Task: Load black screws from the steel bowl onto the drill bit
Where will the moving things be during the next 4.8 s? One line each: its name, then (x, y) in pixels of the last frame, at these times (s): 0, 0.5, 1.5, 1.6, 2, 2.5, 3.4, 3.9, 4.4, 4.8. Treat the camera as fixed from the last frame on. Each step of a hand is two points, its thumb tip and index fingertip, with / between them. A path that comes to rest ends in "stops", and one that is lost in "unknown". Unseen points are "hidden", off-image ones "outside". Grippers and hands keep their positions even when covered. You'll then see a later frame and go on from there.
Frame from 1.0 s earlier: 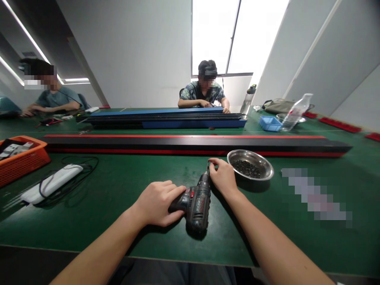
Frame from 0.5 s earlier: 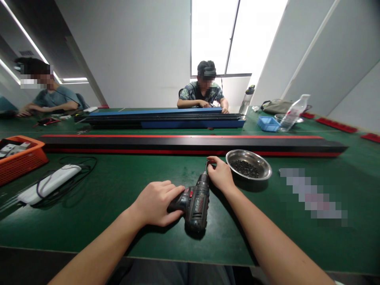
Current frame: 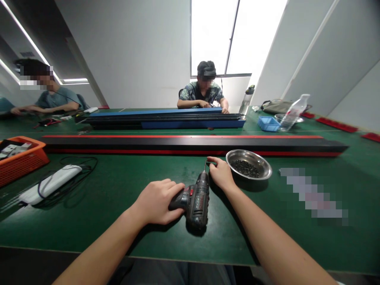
black and red cordless drill: (195, 203) (193, 187) (191, 187) stops
small black screw: (206, 162) (193, 153) hidden hidden hidden hidden hidden hidden hidden hidden
left hand: (181, 209)/(184, 190) (182, 196)/(182, 181) (181, 194)/(181, 182) (181, 194)/(181, 181) (180, 196)/(181, 181) stops
right hand: (212, 165)/(206, 158) (209, 164)/(205, 160) (207, 165)/(204, 162) (206, 165)/(204, 162) (223, 153)/(221, 150) unknown

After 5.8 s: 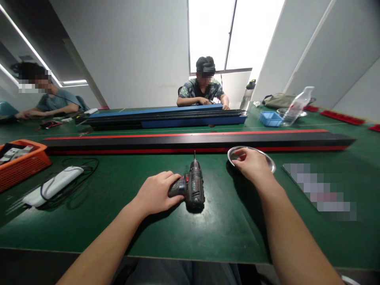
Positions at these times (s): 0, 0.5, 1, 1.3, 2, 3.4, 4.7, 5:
black and red cordless drill: (192, 188) (192, 188) (191, 200) (192, 203) stops
small black screw: hidden hidden (208, 155) (206, 157) (207, 160) stops
left hand: (182, 195)/(182, 180) (181, 196)/(182, 181) (179, 206)/(184, 189) (178, 208)/(185, 192) (177, 211)/(185, 194) stops
right hand: (235, 161)/(233, 157) (236, 152)/(236, 150) (210, 157)/(208, 152) (209, 157)/(206, 154) (207, 158)/(206, 157) (207, 157)/(206, 162) (207, 159)/(205, 161) (207, 159)/(204, 159)

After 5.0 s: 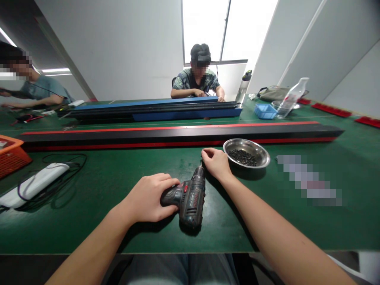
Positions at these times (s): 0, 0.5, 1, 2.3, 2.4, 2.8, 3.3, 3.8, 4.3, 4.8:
black and red cordless drill: (190, 199) (190, 198) (190, 198) (191, 197) (190, 197) (190, 194) (187, 179) (186, 178) (187, 178) (187, 185)
small black screw: (202, 155) (202, 155) (202, 155) (201, 155) (201, 155) (200, 154) (187, 145) hidden hidden hidden
left hand: (175, 206)/(181, 188) (175, 206)/(181, 187) (175, 206)/(181, 188) (175, 205)/(181, 186) (176, 204)/(181, 186) (176, 203)/(181, 185) (177, 187)/(177, 172) (176, 186)/(176, 173) (176, 186)/(175, 172) (175, 192)/(176, 177)
right hand: (203, 152)/(200, 153) (203, 152)/(200, 154) (203, 152)/(200, 154) (203, 153)/(199, 154) (203, 153)/(199, 153) (200, 154)/(200, 150) (200, 154)/(201, 149) (199, 154)/(200, 150) (198, 155)/(198, 151) (225, 140)/(228, 141)

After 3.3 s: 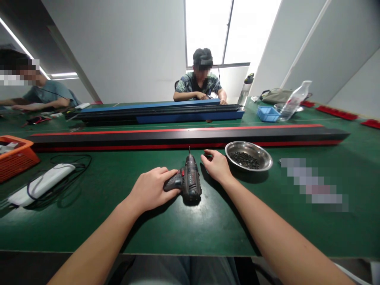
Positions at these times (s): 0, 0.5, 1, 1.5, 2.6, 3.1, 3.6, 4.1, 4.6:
right hand: (202, 156)/(203, 151) (201, 156)/(202, 152) (200, 158)/(200, 153) (227, 143)/(230, 143) (237, 155)/(234, 150) (230, 152)/(235, 160) (230, 152)/(234, 161) (236, 157)/(234, 152) (234, 155)/(232, 152)

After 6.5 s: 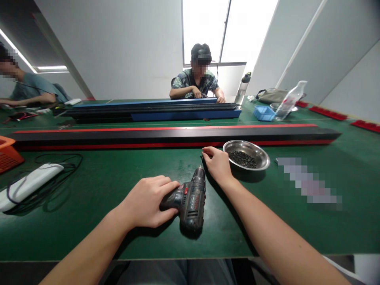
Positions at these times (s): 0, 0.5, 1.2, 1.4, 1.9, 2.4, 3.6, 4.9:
black and red cordless drill: (190, 201) (190, 201) (190, 201) (190, 201) (190, 201) (191, 201) (188, 180) (192, 193)
small black screw: (202, 153) (203, 153) (203, 154) (203, 154) (202, 155) (202, 155) (189, 146) hidden
left hand: (175, 208)/(181, 189) (175, 208)/(181, 189) (175, 208)/(180, 190) (175, 208)/(180, 190) (175, 208)/(180, 189) (175, 208)/(180, 189) (177, 188)/(177, 174) (179, 202)/(180, 189)
right hand: (204, 153)/(200, 150) (205, 155)/(201, 150) (205, 155)/(201, 152) (205, 154)/(201, 152) (204, 156)/(200, 153) (205, 156)/(200, 153) (202, 156)/(200, 152) (227, 142)/(228, 142)

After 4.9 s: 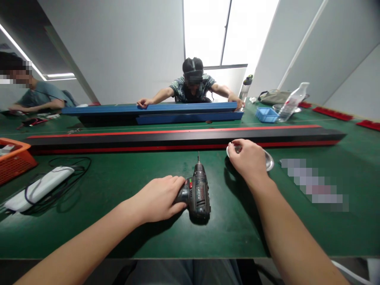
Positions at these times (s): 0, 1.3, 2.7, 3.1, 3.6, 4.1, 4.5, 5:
black and red cordless drill: (197, 194) (196, 193) (192, 206) (192, 206) (192, 206) (193, 205) (192, 185) (191, 182)
small black screw: hidden hidden (205, 156) (205, 157) (206, 157) (206, 155) (191, 149) hidden
left hand: (184, 203)/(184, 190) (183, 202)/(185, 188) (177, 214)/(176, 200) (176, 214)/(176, 200) (177, 213)/(176, 200) (178, 213)/(179, 198) (182, 194)/(182, 180) (181, 189)/(181, 176)
right hand: (230, 144)/(231, 144) (235, 156)/(233, 154) (206, 155)/(207, 150) (205, 156)/(205, 153) (208, 150)/(205, 156) (207, 150)/(204, 158) (205, 153)/(203, 155) (203, 156)/(201, 157)

